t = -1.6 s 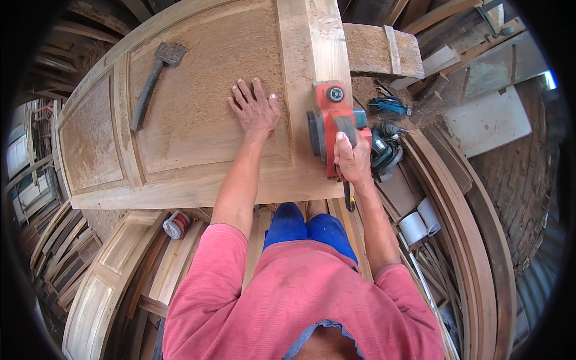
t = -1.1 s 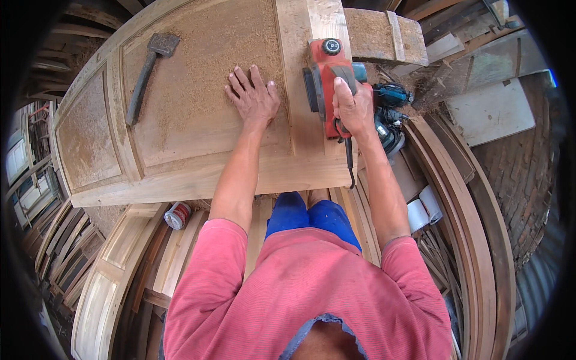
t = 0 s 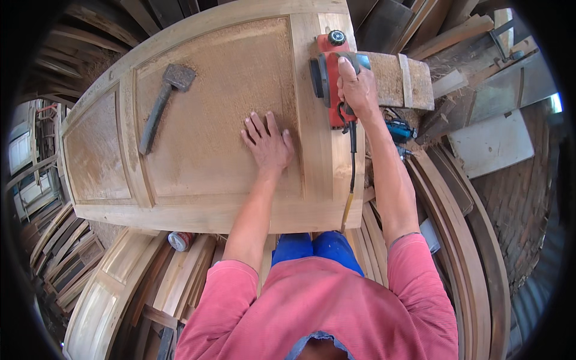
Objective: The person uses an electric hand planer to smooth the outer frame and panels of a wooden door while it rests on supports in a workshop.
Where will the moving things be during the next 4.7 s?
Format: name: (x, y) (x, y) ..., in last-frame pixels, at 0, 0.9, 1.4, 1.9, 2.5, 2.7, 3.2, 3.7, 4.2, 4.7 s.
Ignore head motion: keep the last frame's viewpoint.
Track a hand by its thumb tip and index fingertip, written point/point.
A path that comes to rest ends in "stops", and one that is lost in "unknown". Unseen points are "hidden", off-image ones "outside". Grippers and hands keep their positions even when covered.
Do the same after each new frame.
red electric hand planer: (338, 79) (331, 43) (323, 16) (346, 60) (348, 195) (339, 212) (334, 196) (326, 158) (321, 128) (317, 100)
left hand: (285, 132)/(267, 113) (286, 133)/(267, 113) (287, 137)/(267, 116) (287, 135)/(267, 115) (313, 134)/(285, 107) (284, 122)/(259, 103) (270, 126)/(251, 108) stops
right hand: (340, 58)/(339, 77) (332, 18)/(334, 35) outside/(324, 2) (360, 43)/(350, 57) (353, 206)/(347, 208) (338, 230)/(337, 228) (334, 212)/(335, 215) (326, 159)/(328, 166) (324, 117)/(324, 133) (319, 82)/(320, 102)

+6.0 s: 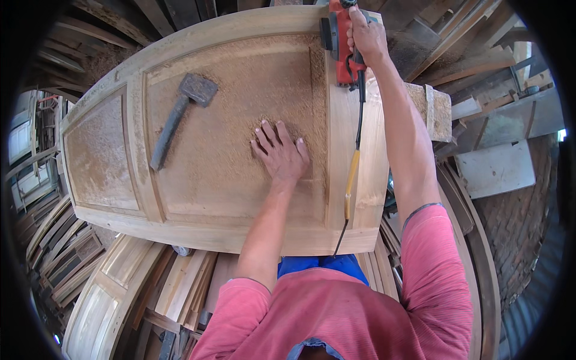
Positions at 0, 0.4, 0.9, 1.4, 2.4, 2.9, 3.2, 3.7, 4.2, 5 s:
red electric hand planer: (347, 40) (369, 80) (407, 215) (387, 228) (344, 212) (344, 180) (345, 158) (344, 111) (343, 74) (374, 118)
right hand: (352, 10)/(349, 25) (385, 61)/(371, 73) (421, 225)/(406, 215) (389, 237)/(380, 235) (343, 224)/(341, 223) (348, 179)/(344, 187) (350, 151)/(345, 161) (352, 92)/(347, 107) (351, 48)/(345, 64) (401, 97)/(384, 105)

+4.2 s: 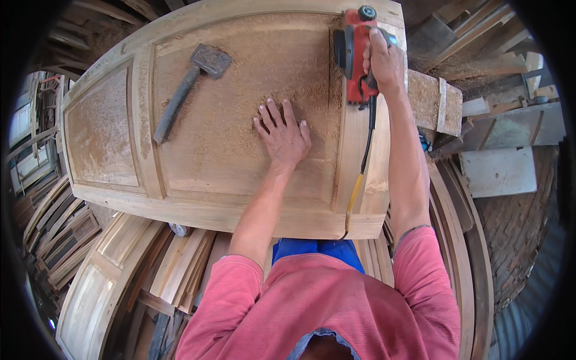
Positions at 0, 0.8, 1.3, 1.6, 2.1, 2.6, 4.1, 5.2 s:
red electric hand planer: (361, 56) (390, 101) (419, 226) (429, 220) (439, 199) (403, 186) (384, 230) (369, 228)
right hand: (371, 31)/(363, 46) (419, 83)/(400, 89) (438, 225)/(426, 224) (444, 215)/(433, 217) (448, 196)/(440, 204) (421, 181)/(411, 182) (397, 243)/(398, 231) (385, 243)/(381, 226)

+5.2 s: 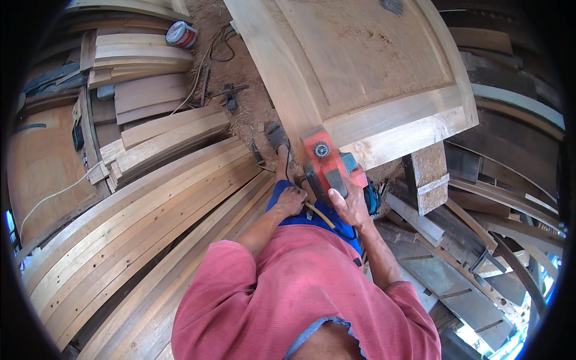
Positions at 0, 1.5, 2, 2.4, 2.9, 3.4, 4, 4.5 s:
red electric hand planer: (330, 168) (308, 117) (299, 102) (290, 88) (284, 73) (276, 57) (269, 40) (263, 28)
left hand: (301, 204)/(303, 196) (295, 196)/(296, 188) (296, 200)/(296, 193) (288, 193)/(286, 188) (288, 186)/(285, 180) (288, 176)/(280, 162) (322, 159)/(315, 127) (322, 152)/(317, 123)
right hand: (330, 191)/(333, 182) (308, 119)/(315, 127) (298, 99)/(308, 113) (289, 78)/(300, 95) (282, 63)/(293, 80) (272, 44)/(285, 62) (265, 25)/(278, 45) (258, 14)/(272, 32)

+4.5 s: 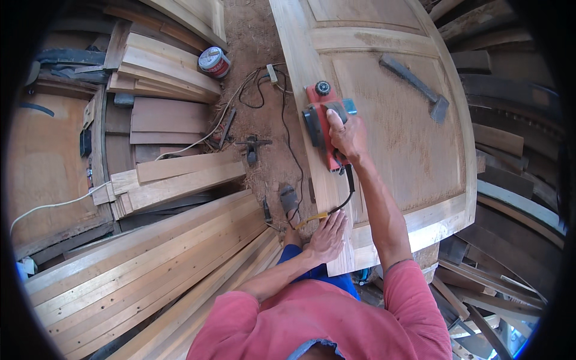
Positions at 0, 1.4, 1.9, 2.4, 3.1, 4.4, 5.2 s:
red electric hand planer: (328, 124) (312, 68) (306, 54) (305, 45) (301, 34) (294, 10) (291, 2)
left hand: (343, 244)/(345, 219) (330, 213)/(331, 188) (326, 191)/(328, 165) (326, 193)/(328, 166) (324, 202)/(332, 181) (324, 96)/(318, 71) (325, 85)/(317, 69)
right hand: (330, 110)/(333, 129) (311, 52)/(318, 71) (307, 40)/(312, 57) (304, 27)/(311, 47) (299, 14)/(306, 32) outside/(299, 11) outside/(293, 4)

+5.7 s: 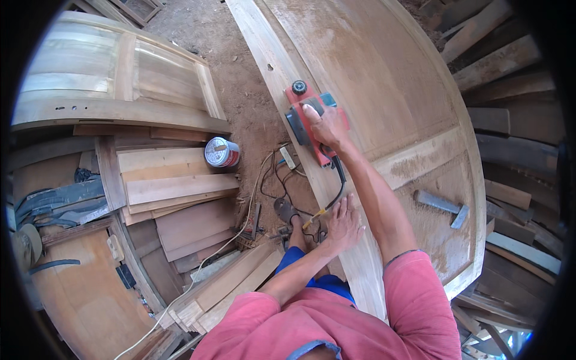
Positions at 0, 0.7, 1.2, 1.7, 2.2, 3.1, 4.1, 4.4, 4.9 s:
red electric hand planer: (314, 122) (302, 98) (296, 85) (289, 72) (285, 64) (275, 47) (267, 32) (260, 26) (261, 20)
left hand: (361, 227)/(353, 208) (348, 206)/(340, 177) (349, 201)/(343, 173) (342, 184)/(335, 156) (335, 184)/(338, 159) (330, 176)/(330, 151) (313, 144)/(318, 125) (282, 114)/(288, 126) (260, 57)/(267, 62)
right hand: (303, 106)/(312, 114) (294, 81)/(303, 96) (289, 68)/(298, 83) (281, 55)/(292, 73) (281, 45)/(290, 60) (271, 32)/(281, 47) (258, 20)/(269, 34) (253, 17)/(263, 28) (255, 11)/(266, 25)

